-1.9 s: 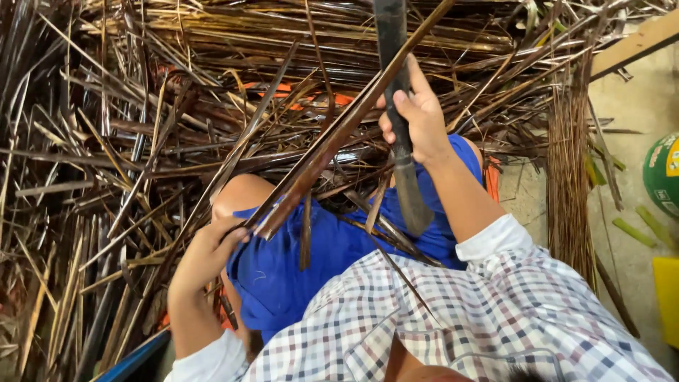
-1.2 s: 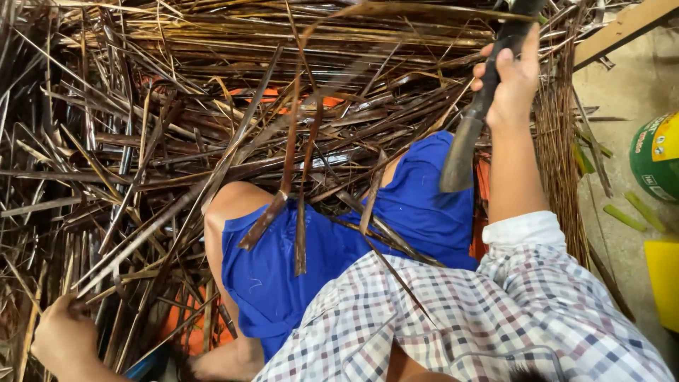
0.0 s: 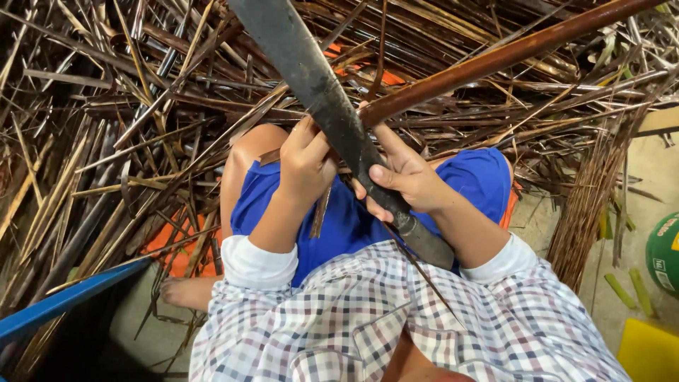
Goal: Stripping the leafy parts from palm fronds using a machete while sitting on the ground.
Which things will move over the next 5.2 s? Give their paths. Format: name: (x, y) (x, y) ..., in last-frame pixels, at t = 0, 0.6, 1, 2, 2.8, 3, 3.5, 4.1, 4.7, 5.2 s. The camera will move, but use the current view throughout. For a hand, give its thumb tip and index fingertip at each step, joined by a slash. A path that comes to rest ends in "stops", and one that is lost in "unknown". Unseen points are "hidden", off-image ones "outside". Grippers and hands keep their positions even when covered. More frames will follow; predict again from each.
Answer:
machete: (334, 115) (359, 116) (381, 106) (383, 115) (406, 105) (428, 92) (410, 107) (443, 85) (405, 95) (383, 110)
brown palm leaf: (483, 66) (502, 90) (452, 61) (455, 84) (471, 76) (485, 74) (493, 81) (476, 79) (461, 83) (452, 88)
left hand: (333, 132)/(344, 127) (343, 139)/(354, 144) (342, 142)/(360, 126) (367, 147)/(369, 132) (350, 147)/(357, 145) (374, 165)/(363, 134) (360, 152)/(359, 136) (322, 158)/(325, 152) (345, 148)/(345, 143) (343, 157)/(345, 153)
right hand: (369, 171)/(361, 111) (387, 168)/(378, 114) (396, 146)/(404, 88) (403, 163)/(397, 119) (425, 149)/(418, 104) (443, 146)/(446, 88) (426, 153)/(430, 99) (449, 138)/(464, 78) (423, 154)/(429, 96) (406, 160)/(413, 107)

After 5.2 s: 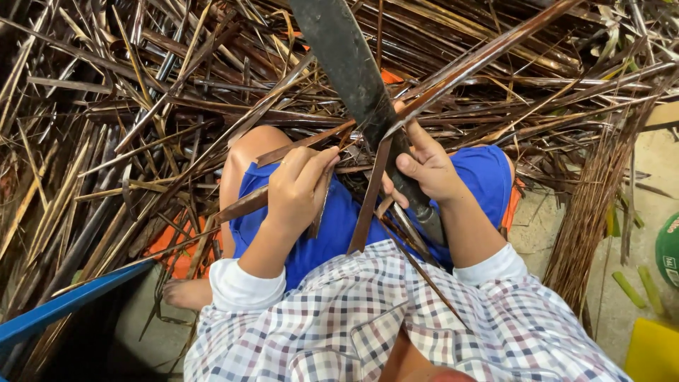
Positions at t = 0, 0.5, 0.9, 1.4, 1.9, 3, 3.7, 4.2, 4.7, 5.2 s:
machete: (371, 108) (418, 98) (428, 90) (404, 102) (433, 88) (413, 101) (507, 63) (428, 90) (462, 71) (488, 64)
brown palm leaf: (440, 85) (432, 103) (434, 97) (426, 106) (432, 99) (410, 108) (437, 90) (408, 111) (408, 103) (406, 97)
long thin palm leaf strip: hidden (415, 126) (427, 123) (425, 124) (436, 121) (439, 121) (454, 130) (457, 129) (445, 125) (441, 129)
left hand: (334, 157)/(335, 152) (317, 173)/(319, 166) (305, 172)/(307, 167) (298, 172)/(301, 168) (293, 172)/(295, 166) (278, 166)/(279, 165) (230, 179)/(233, 179) (242, 174)/(244, 172) (210, 178)/(211, 177) (171, 186)/(183, 189)
right hand: (397, 159)/(401, 105) (427, 141)/(436, 81) (431, 143)/(446, 79) (421, 153)/(427, 90) (439, 144)/(455, 78) (424, 147)/(440, 89) (505, 102)/(530, 50) (431, 135)/(451, 73) (460, 120)/(489, 59) (481, 108)/(516, 49)

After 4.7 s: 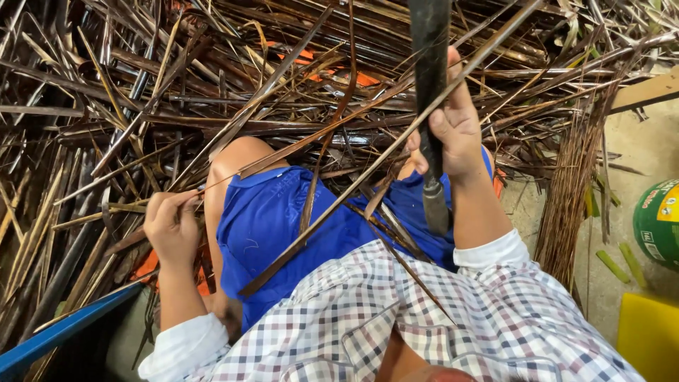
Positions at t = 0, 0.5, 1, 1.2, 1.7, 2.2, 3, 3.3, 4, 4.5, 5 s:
machete: (430, 69) (454, 61) (497, 45) (484, 56) (492, 61) (323, 121) (328, 118) (336, 119) (398, 83) (409, 77) (360, 105)
brown palm leaf: (382, 104) (379, 98) (364, 110) (358, 103) (346, 86) (395, 67) (406, 80) (403, 77) (408, 83) (387, 96) (399, 89)
long thin palm leaf strip: (419, 122) (416, 126) (429, 99) (417, 118) (416, 135) (410, 187) (406, 218) (405, 217) (413, 208) (418, 206) (413, 219)
left hand: (192, 194)/(193, 193) (152, 206)/(165, 207) (83, 219)/(86, 220) (69, 216)/(76, 216) (145, 171)/(151, 167) (319, 140)/(333, 130) (326, 161)/(333, 145) (319, 161)/(327, 153) (275, 189)/(284, 184) (236, 220)/(246, 198) (318, 166)/(324, 156)
right hand: (432, 116)/(455, 56) (451, 104)/(479, 45) (495, 85)/(525, 29) (479, 78)/(514, 23) (487, 85)/(536, 35) (361, 167)/(350, 116) (363, 172)/(357, 109) (365, 165)/(361, 101) (407, 131)/(415, 69) (416, 125)/(432, 65) (379, 151)/(383, 92)

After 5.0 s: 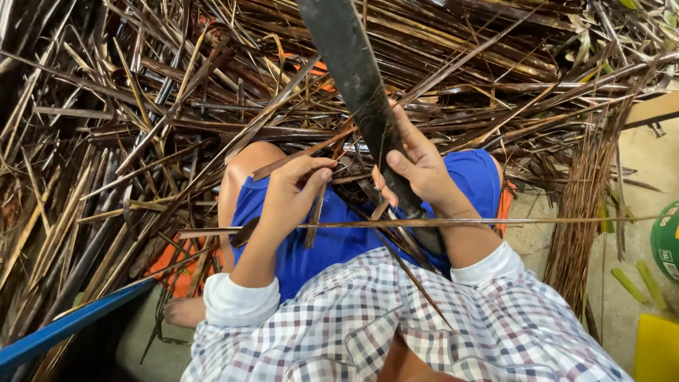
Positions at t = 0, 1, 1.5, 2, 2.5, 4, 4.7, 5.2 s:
machete: (371, 111) (415, 91) (427, 90) (446, 81) (485, 71) (319, 150) (344, 141) (319, 215)
brown palm leaf: (408, 98) (389, 110) (377, 113) (362, 112) (325, 128) hidden hidden hidden
long thin palm leaf strip: (419, 223) (420, 216) (423, 214) (418, 212) (418, 201) (406, 229) (416, 245) (395, 295)
brown palm leaf: hidden hidden hidden hidden hidden (501, 109) (521, 122) (520, 151)
left hand: (329, 169)/(335, 161) (263, 184)/(265, 183) (214, 195)/(220, 194) (177, 200)/(181, 198) (121, 211)/(123, 209) (318, 160)/(310, 155) (295, 151)/(262, 117) (330, 161)/(324, 132)
right hand: (388, 156)/(393, 100) (421, 137)/(433, 82) (432, 134)/(450, 80) (448, 126)/(469, 76) (481, 113)/(512, 61) (354, 186)/(341, 141) (375, 188)/(364, 133) (377, 264)/(348, 210)

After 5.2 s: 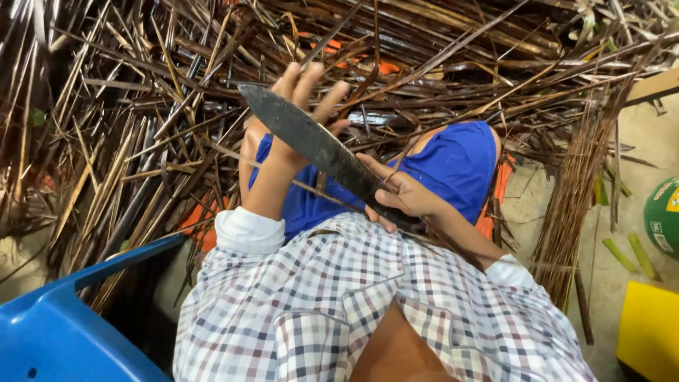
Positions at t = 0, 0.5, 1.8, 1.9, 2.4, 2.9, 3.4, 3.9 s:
machete: (334, 157) (368, 152) (397, 183) (387, 179) (437, 156) (395, 149) (448, 147) (392, 145)
long thin palm leaf strip: (393, 223) (436, 237) (411, 249) (412, 249) (432, 203) (424, 220) (434, 182) (413, 219)
brown palm leaf: (499, 104) (514, 121) (423, 156) (412, 155) hidden hidden hidden hidden
left hand: (345, 114)/(341, 86) (349, 174)/(364, 169) (364, 190)/(371, 188) (359, 181)/(366, 185) (357, 128)/(347, 143) (353, 121)/(338, 135) (355, 135)/(360, 136) (351, 129)/(353, 135)
right hand: (379, 196)/(358, 156) (402, 195)/(399, 140) (413, 217)/(420, 164) (407, 213)/(409, 155) (434, 144)/(424, 162) (400, 153)/(396, 170) (441, 129)/(432, 143) (400, 161)/(388, 137)

